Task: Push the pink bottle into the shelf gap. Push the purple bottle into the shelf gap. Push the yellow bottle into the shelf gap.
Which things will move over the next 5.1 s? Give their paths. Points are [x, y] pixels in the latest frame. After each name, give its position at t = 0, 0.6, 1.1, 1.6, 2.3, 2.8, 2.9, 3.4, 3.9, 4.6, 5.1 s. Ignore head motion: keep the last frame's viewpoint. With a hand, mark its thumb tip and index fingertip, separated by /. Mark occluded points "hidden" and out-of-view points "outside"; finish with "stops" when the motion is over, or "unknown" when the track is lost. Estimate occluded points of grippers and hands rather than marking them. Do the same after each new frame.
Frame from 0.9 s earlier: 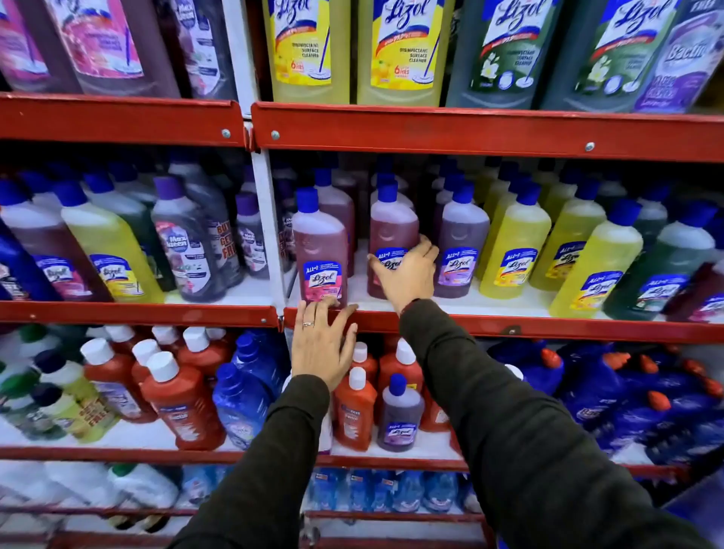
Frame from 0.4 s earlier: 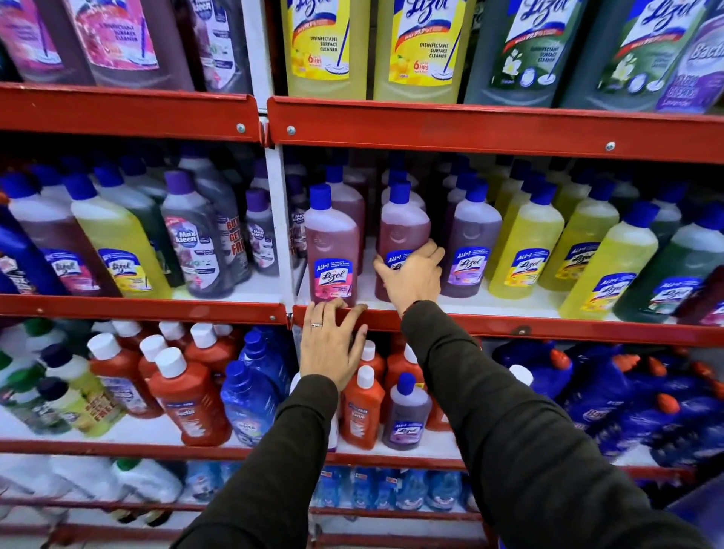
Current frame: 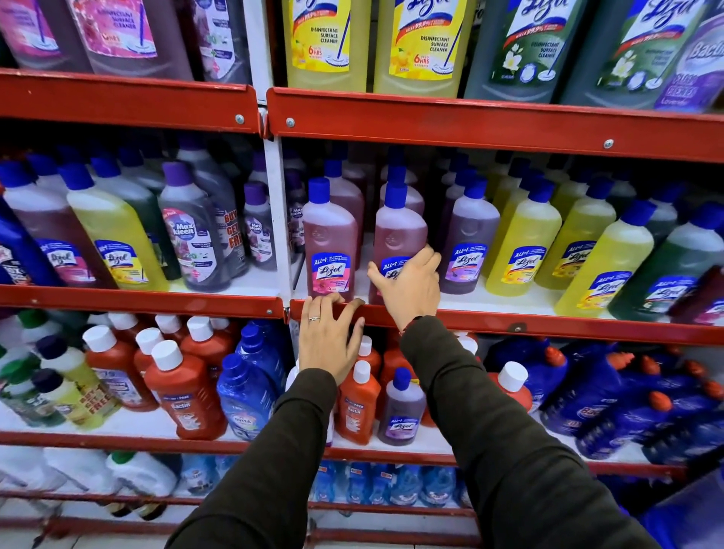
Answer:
yellow Lizol bottle with blue cap: [525, 240] [525, 240] [525, 240] [525, 240] [531, 237] [527, 246] [528, 248] [535, 252] stops
left hand: [356, 321]/[351, 303] [359, 318]/[352, 304] [361, 317]/[350, 306] [361, 318]/[349, 308] [365, 315]/[348, 309] [365, 313]/[349, 312] [366, 313]/[349, 312] [361, 312]/[347, 310] [474, 314]/[458, 286] [550, 257]/[515, 250] [544, 261]/[516, 249]
right hand: [370, 262]/[420, 250] [452, 244]/[483, 245] [435, 261]/[485, 250] [438, 276]/[490, 261] [504, 252]/[557, 254] [498, 266]/[543, 259] [500, 270]/[543, 263] [503, 274]/[547, 269] [557, 265]/[565, 259] [584, 275]/[563, 270] [576, 273]/[551, 266]

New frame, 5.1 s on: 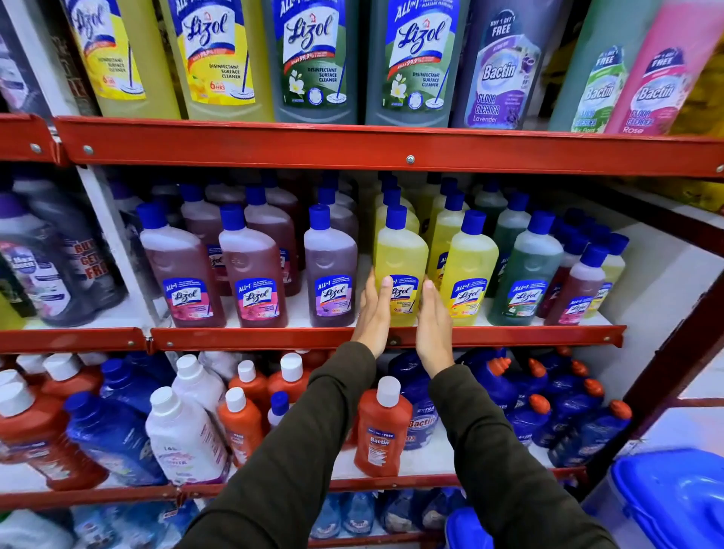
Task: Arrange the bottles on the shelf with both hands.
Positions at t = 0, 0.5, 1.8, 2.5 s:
left hand: [387, 274]/[375, 263] [314, 276]/[298, 259] [242, 285]/[222, 267] [230, 281]/[231, 266]
right hand: [425, 283]/[413, 278] [355, 276]/[354, 263] [289, 289]/[291, 273] [269, 285]/[284, 270]

